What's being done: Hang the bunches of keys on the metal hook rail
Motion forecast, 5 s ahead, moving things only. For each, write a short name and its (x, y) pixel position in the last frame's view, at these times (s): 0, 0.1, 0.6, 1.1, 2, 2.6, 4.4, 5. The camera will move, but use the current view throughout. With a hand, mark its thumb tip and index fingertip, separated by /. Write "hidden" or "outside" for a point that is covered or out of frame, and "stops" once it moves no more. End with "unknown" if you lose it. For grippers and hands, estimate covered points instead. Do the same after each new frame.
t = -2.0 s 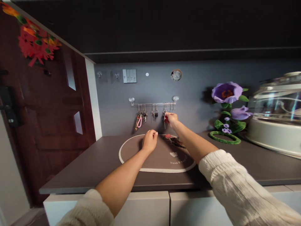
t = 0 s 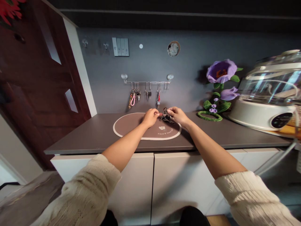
keys with brown leather strap: (166, 116) (166, 114) (166, 109) (166, 107) (161, 106) (157, 112) hidden (162, 99)
left hand: (158, 114)/(159, 114) (159, 114)/(159, 114) (162, 114)/(161, 111) (162, 111)/(162, 112) (153, 101)/(155, 102) (155, 102)/(156, 103) (153, 107)/(155, 109) (153, 107)/(155, 109)
right hand: (166, 110)/(167, 112) (167, 109)/(167, 111) (169, 104)/(168, 106) (171, 102)/(170, 102) (168, 108)/(166, 108) (161, 111)/(161, 109) unknown

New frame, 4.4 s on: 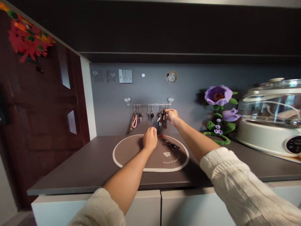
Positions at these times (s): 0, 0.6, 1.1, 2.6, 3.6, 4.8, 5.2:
bunch of black-headed keys: (172, 146) (172, 146) (172, 146) (167, 144) (165, 139) (168, 116) (167, 116)
left hand: (155, 129)/(157, 132) (155, 130)/(157, 132) (155, 130)/(157, 132) (162, 143)/(164, 142) (163, 132)/(163, 134) (157, 132)/(158, 133) (156, 131)/(157, 132)

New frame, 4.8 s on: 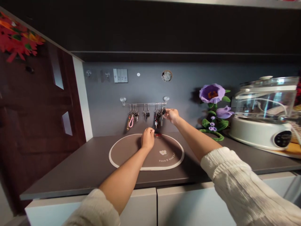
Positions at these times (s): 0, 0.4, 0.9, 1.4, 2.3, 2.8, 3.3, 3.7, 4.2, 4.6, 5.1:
small keys with reddish fob: (158, 136) (158, 136) (158, 136) (158, 136) (153, 136) (153, 136) (154, 136) (153, 135) (157, 131) (165, 123) (167, 113)
left hand: (153, 130)/(154, 132) (152, 130)/(154, 131) (149, 129)/(151, 130) (148, 131)/(150, 132) (150, 136)/(150, 137) (151, 133)/(152, 134) (153, 131)/(154, 132) (152, 129)/(152, 129) (154, 129)/(154, 129) (153, 132)/(154, 132) (154, 133)/(155, 134)
right hand: (165, 112)/(164, 110) (164, 112)/(164, 111) (165, 116)/(165, 115) (159, 130)/(158, 130) (156, 135)/(154, 136) (155, 134)/(153, 135) (155, 131)/(155, 131) (153, 130)/(155, 131) (157, 126)/(158, 127) (166, 118)/(166, 118) (168, 110)/(168, 110)

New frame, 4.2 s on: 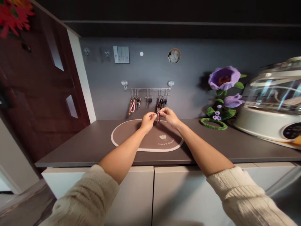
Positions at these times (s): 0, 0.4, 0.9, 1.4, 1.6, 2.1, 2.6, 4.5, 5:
keys with red tag: (158, 104) (158, 104) (158, 104) (158, 104) (158, 104) (158, 104) (158, 104) (163, 100) (163, 91)
keys with brown leather strap: (161, 104) (161, 104) (161, 104) (161, 104) (161, 104) (161, 104) (161, 104) (165, 100) (165, 89)
bunch of black-headed keys: (165, 102) (165, 102) (165, 102) (165, 102) (165, 102) (165, 102) (165, 102) (168, 98) (166, 87)
small keys with reddish fob: (159, 116) (168, 109) (171, 99) (170, 100) (170, 101) (167, 101) (167, 101) (170, 98) (168, 87)
keys with pink loop strap: (133, 106) (133, 106) (133, 106) (133, 106) (133, 106) (133, 106) (133, 106) (134, 99) (137, 89)
keys with orange-brown charm: (130, 108) (130, 108) (130, 108) (130, 108) (130, 108) (130, 108) (130, 108) (132, 100) (136, 90)
silver keys with black fob: (138, 102) (138, 102) (138, 102) (138, 102) (138, 102) (138, 102) (138, 102) (137, 98) (140, 89)
left hand: (156, 115)/(157, 115) (155, 118)/(156, 118) (156, 119)/(157, 120) (155, 119)/(156, 120) (155, 119)/(155, 119) (155, 118)/(153, 114) (141, 132)/(131, 107) (139, 100)/(135, 99) (143, 92)/(137, 88)
right hand: (159, 112)/(161, 113) (169, 104)/(170, 105) (173, 96)/(172, 96) (171, 99)/(171, 97) (171, 100)/(171, 99) (173, 106)/(172, 107) (156, 130)/(164, 109) (162, 100)/(173, 95) (160, 91)/(168, 82)

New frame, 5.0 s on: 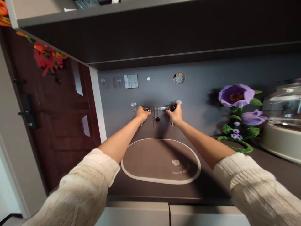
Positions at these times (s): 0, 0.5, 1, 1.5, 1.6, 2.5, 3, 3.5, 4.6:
keys with red tag: (170, 111) (172, 138) (164, 150) stops
keys with brown leather strap: (172, 109) (176, 142) (178, 154) stops
bunch of black-headed keys: (174, 108) (175, 134) (178, 166) stops
small keys with reddish fob: (175, 107) (174, 131) (169, 143) stops
keys with pink loop strap: (145, 111) (141, 150) (139, 155) stops
keys with orange-brown charm: (143, 111) (143, 139) (136, 152) hidden hidden hidden hidden hidden hidden
silver keys with black fob: (148, 110) (146, 138) (145, 162) stops
small bunch of dark and silver keys: (157, 119) (157, 119) (157, 119) (159, 119) (160, 118) (165, 143) hidden hidden hidden
left hand: (151, 113)/(145, 109) (151, 143)/(149, 133) (142, 132)/(144, 131) (150, 142)/(147, 137) (150, 142)/(148, 137) (143, 138)/(143, 137) (143, 130)/(137, 144) (129, 137)/(129, 155) (139, 137)/(140, 139)
right hand: (167, 111)/(174, 102) (170, 136)/(173, 126) (162, 126)/(164, 124) (157, 119)/(159, 117) (158, 117)/(159, 115) (161, 137)/(160, 135) (157, 131)/(162, 147) (171, 136)/(172, 155) (149, 137)/(149, 136)

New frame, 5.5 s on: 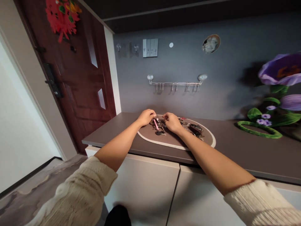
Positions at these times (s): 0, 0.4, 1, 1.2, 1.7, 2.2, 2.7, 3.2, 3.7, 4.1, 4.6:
keys with pink loop strap: (156, 124) (156, 123) (154, 117) (155, 116) (155, 117) (156, 115) (156, 98) (153, 96) (153, 99) (154, 100) (155, 100)
left hand: (155, 115)/(156, 117) (156, 111)/(156, 113) (154, 105)/(154, 105) (155, 104)/(155, 105) (157, 104)/(156, 105) (158, 103)/(158, 105) (144, 103)/(148, 107) (143, 102)/(147, 106) (143, 103)/(147, 106) (145, 104)/(148, 108) (152, 107)/(152, 111)
right hand: (166, 119)/(162, 118) (167, 118)/(163, 116) (165, 112)/(163, 111) (165, 110)/(162, 110) (162, 108)/(160, 108) (162, 106)/(162, 108) (162, 92)/(162, 93) (159, 91)/(158, 90) (159, 93)/(158, 93) (159, 94)/(159, 95) (160, 96)/(160, 96)

